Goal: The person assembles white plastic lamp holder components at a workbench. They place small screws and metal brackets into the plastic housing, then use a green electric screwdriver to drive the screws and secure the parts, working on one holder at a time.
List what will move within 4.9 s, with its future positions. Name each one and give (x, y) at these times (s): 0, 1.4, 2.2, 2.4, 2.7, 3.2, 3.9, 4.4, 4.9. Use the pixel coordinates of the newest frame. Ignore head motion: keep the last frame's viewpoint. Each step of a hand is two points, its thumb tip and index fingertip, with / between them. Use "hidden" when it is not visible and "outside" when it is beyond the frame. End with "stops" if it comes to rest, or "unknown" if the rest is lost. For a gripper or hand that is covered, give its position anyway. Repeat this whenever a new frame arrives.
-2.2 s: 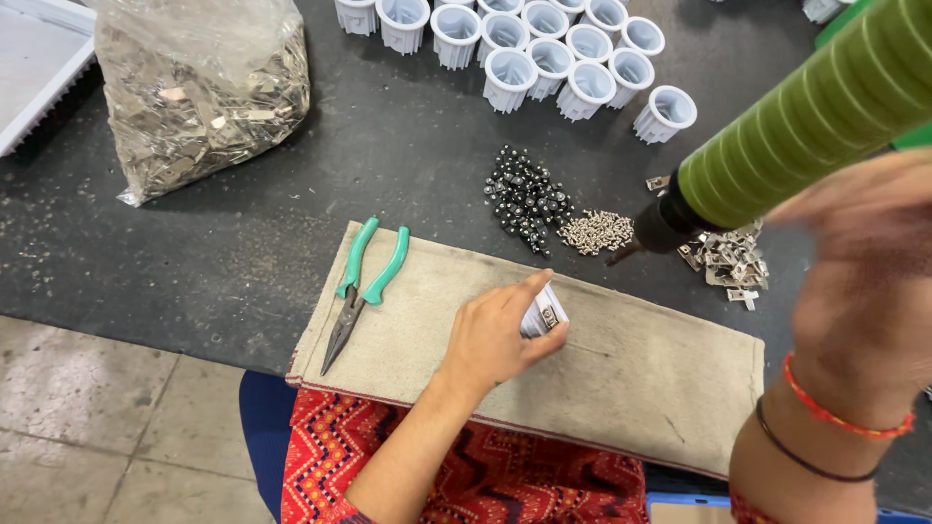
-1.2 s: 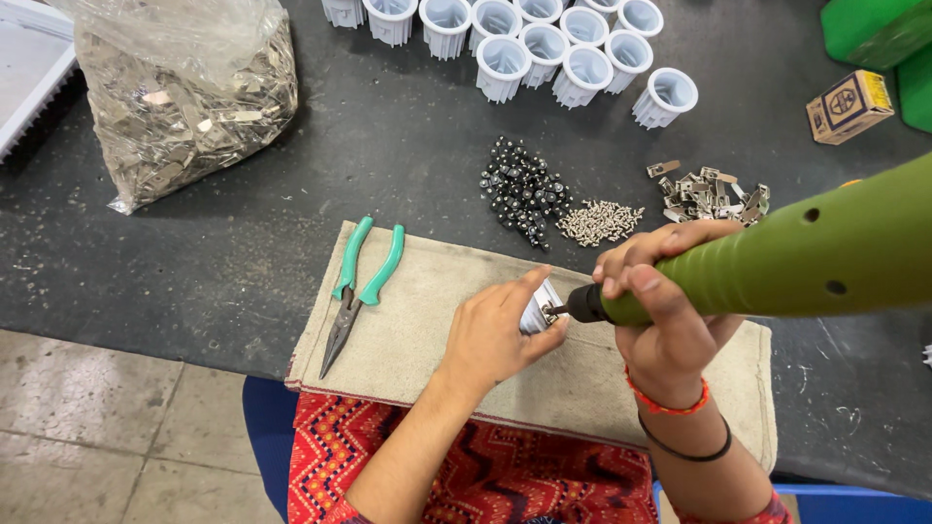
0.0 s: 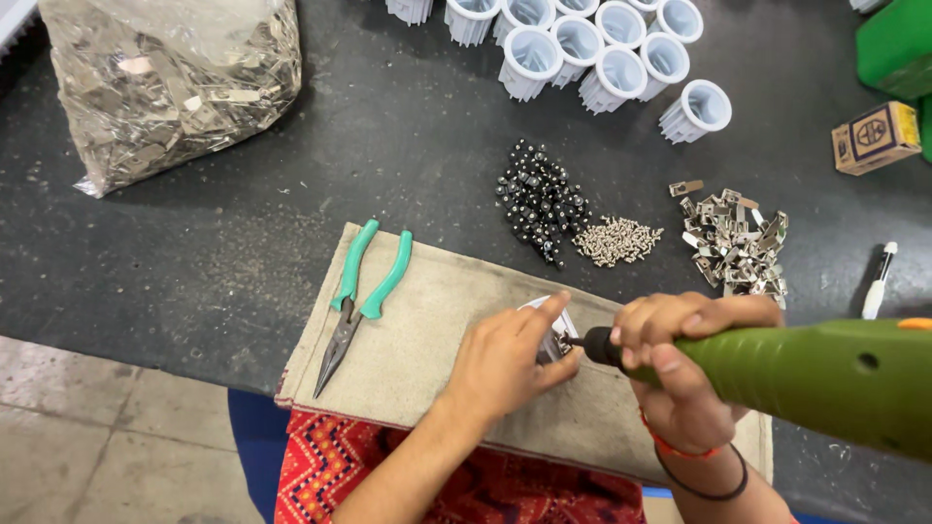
green electric screwdriver: (786, 371) (920, 193) (668, 21) stops
white plastic lamp holder: (550, 330) (544, 333) (524, 333) (521, 332) (527, 332) (526, 331) (524, 333) (528, 339) (532, 340)
small metal bracket: hidden hidden hidden hidden hidden (592, 332) (605, 352) (598, 345) (593, 339)
left hand: (577, 355)/(564, 293) (560, 374)/(534, 334) (521, 362)/(520, 288) (527, 362)/(517, 287) (541, 361)/(525, 289) (543, 358)/(526, 287) (539, 361)/(522, 289) (543, 367)/(525, 292) (545, 368)/(529, 295)
right hand: (665, 348)/(701, 326) (703, 335)/(688, 271) (525, 360)/(549, 307) (638, 279)/(639, 259) (656, 231)/(663, 213) (612, 329)/(611, 326) (612, 350)/(599, 342) (593, 371)/(611, 352) (600, 356)/(609, 348)

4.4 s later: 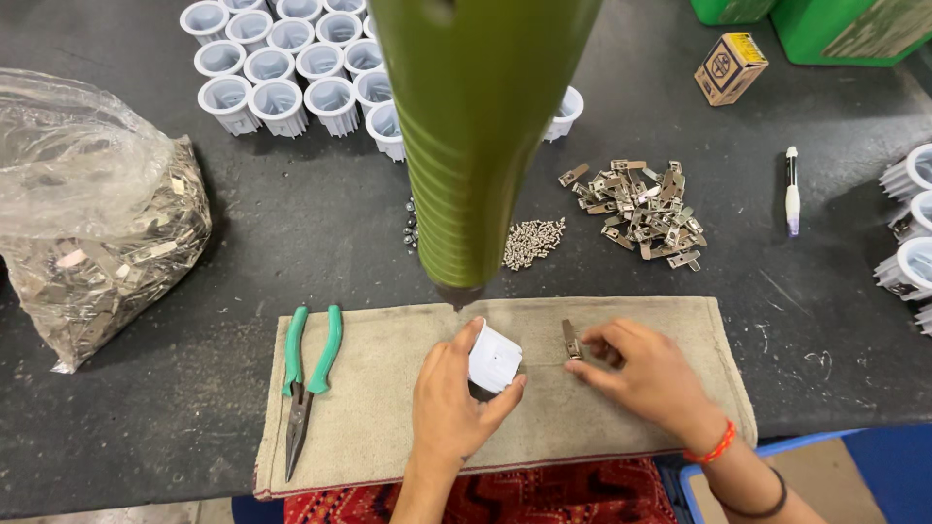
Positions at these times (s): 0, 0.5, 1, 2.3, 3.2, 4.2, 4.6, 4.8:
small metal bracket: (571, 341) (561, 337) (542, 340) (497, 342) (497, 362) hidden hidden hidden
left hand: (519, 380)/(475, 318) (521, 381)/(477, 319) (518, 377)/(478, 319) (507, 378)/(486, 328) (512, 376)/(483, 336) (521, 376)/(491, 327) (523, 375)/(496, 324) (524, 373)/(498, 322)
right hand: (574, 367)/(585, 343) (573, 351)/(577, 340) (551, 360)/(553, 341) (505, 369)/(506, 357) (552, 283)/(541, 243) (515, 370)/(511, 357) (521, 362)/(517, 354) (522, 358)/(523, 346)

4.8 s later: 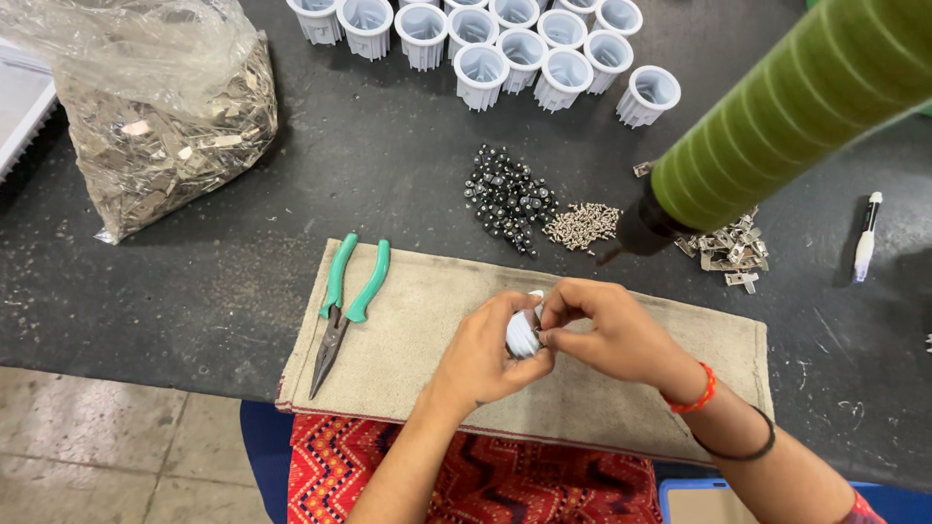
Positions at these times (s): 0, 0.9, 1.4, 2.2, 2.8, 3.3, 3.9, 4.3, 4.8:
green electric screwdriver: (786, 109) (786, 109) (786, 109) (806, 298) (784, 315) (772, 324) (767, 358) (780, 350) (841, 129)
white plastic lamp holder: (524, 329) (523, 322) (531, 318) (536, 321) (535, 321) (539, 326) (553, 342) (552, 337) (535, 320)
small metal bracket: hidden hidden (539, 320) (543, 322) (542, 321) (548, 328) (565, 354) (562, 346) (539, 320)
left hand: (547, 353)/(533, 297) (545, 342)/(529, 289) (551, 339)/(530, 289) (558, 338)/(532, 291) (560, 339)/(534, 292) (564, 347)/(538, 296) (588, 378)/(560, 329) (582, 367)/(554, 319) (555, 351)/(526, 261)
right hand: (549, 338)/(553, 327) (542, 322)/(546, 317) (584, 280)/(581, 262) (707, 283)/(747, 267) (683, 299)/(724, 281) (678, 306)/(724, 283) (707, 365)/(754, 317) (680, 340)/(730, 298) (632, 308)/(642, 235)

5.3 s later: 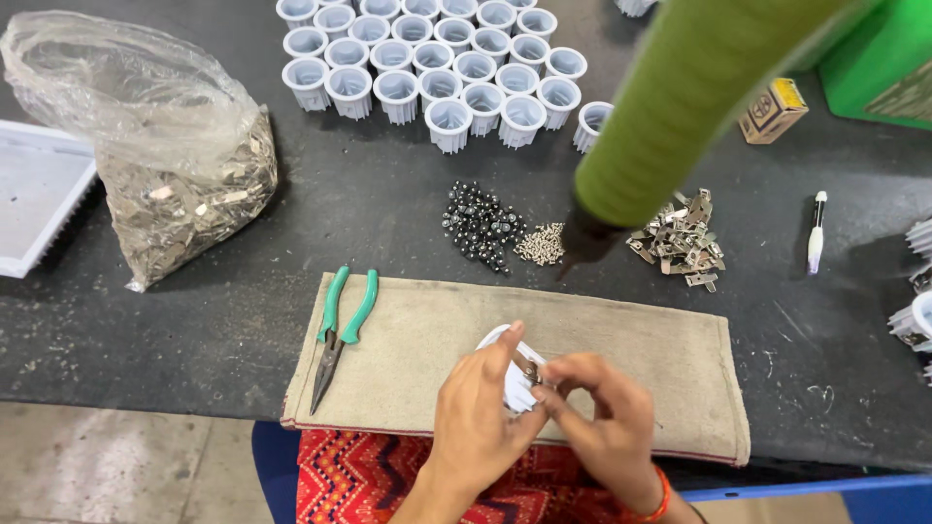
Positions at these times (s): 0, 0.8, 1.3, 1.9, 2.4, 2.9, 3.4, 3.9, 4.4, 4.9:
green electric screwdriver: (684, 102) (684, 102) (591, 82) (757, 112) (767, 151) (729, 240) (720, 311) (711, 311) (696, 302) (688, 322)
white plastic lamp holder: (514, 371) (506, 374) (494, 341) (503, 339) (504, 344) (506, 344) (508, 341) (509, 342) stops
small metal bracket: (529, 370) (514, 369) (498, 335) (505, 330) (506, 335) (510, 340) (515, 342) (517, 345) (516, 343) (522, 349)
left hand: (538, 400)/(515, 321) (532, 391)/(497, 325) (519, 350)/(490, 311) (527, 347)/(487, 298) (528, 350)/(492, 306) (528, 349)/(494, 302) (533, 352)/(504, 308) (534, 354)/(506, 308) (536, 354)/(506, 310) (540, 361)/(511, 313)
right hand: (538, 400)/(551, 373) (534, 388)/(544, 368) (553, 143)/(605, 19) (709, 169)/(741, 88) (758, 214)/(723, 141) (791, 296)/(654, 231) (872, 412)/(689, 294) (854, 390)/(676, 291) (823, 354)/(677, 280) (840, 364)/(684, 288)

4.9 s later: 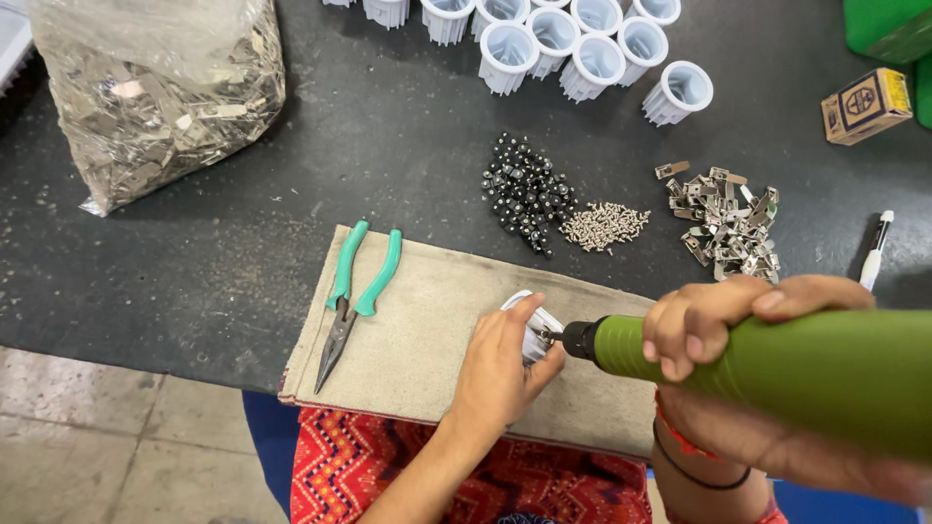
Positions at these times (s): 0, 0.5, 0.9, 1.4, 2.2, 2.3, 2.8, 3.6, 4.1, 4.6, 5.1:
green electric screwdriver: (779, 367) outside (807, 354) outside outside stops
white plastic lamp holder: (534, 327) (529, 328) (532, 330) (521, 318) (534, 397) (535, 409) (557, 460) (643, 481) (610, 443) (792, 391) (883, 291)
small metal bracket: (542, 333) (533, 327) (541, 335) (517, 301) (542, 392) (541, 406) (570, 444) hidden hidden hidden hidden
left hand: (559, 347)/(538, 294) (546, 343)/(529, 289) (556, 351)/(539, 300) (533, 312)/(506, 266) (475, 328)/(498, 304) (480, 337)/(514, 318) (530, 419)/(512, 356) (598, 502)/(593, 410) (508, 419)/(503, 373) (442, 324)/(437, 300) (476, 331)/(468, 310)
right hand: outside/(768, 318) (708, 379)/(715, 287) (709, 361)/(743, 314) (718, 308)/(761, 219) (553, 393)/(547, 361) (555, 399)/(557, 366) (528, 453)/(593, 419) (576, 500)/(581, 367) (539, 476)/(567, 377) (721, 390)/(775, 388) (815, 289)/(872, 280)

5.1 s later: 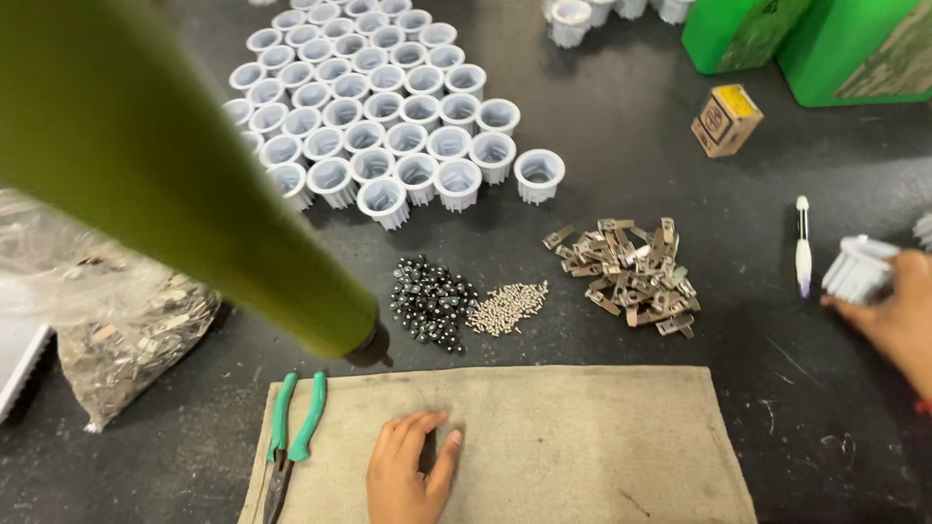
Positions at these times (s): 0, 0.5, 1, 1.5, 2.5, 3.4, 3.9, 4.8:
white plastic lamp holder: (862, 271) (894, 265) (889, 273) stops
white plastic lamp holder: (383, 202) (383, 202) (383, 202) (383, 202) hidden (375, 199) (362, 217) (467, 458)
left hand: (453, 437)/(440, 418) (453, 439)/(437, 418) (451, 440)/(436, 421) (460, 439)/(446, 418) (444, 420)/(434, 402) (398, 191)/(385, 178) (373, 202)/(351, 185) (441, 466)/(422, 469)
right hand: (805, 286)/(859, 259) (822, 264)/(874, 259) (730, 373)/(735, 358) (602, 463)/(604, 447) (558, 420)/(564, 404) (666, 460)/(656, 447) outside (512, 498)/(504, 419)

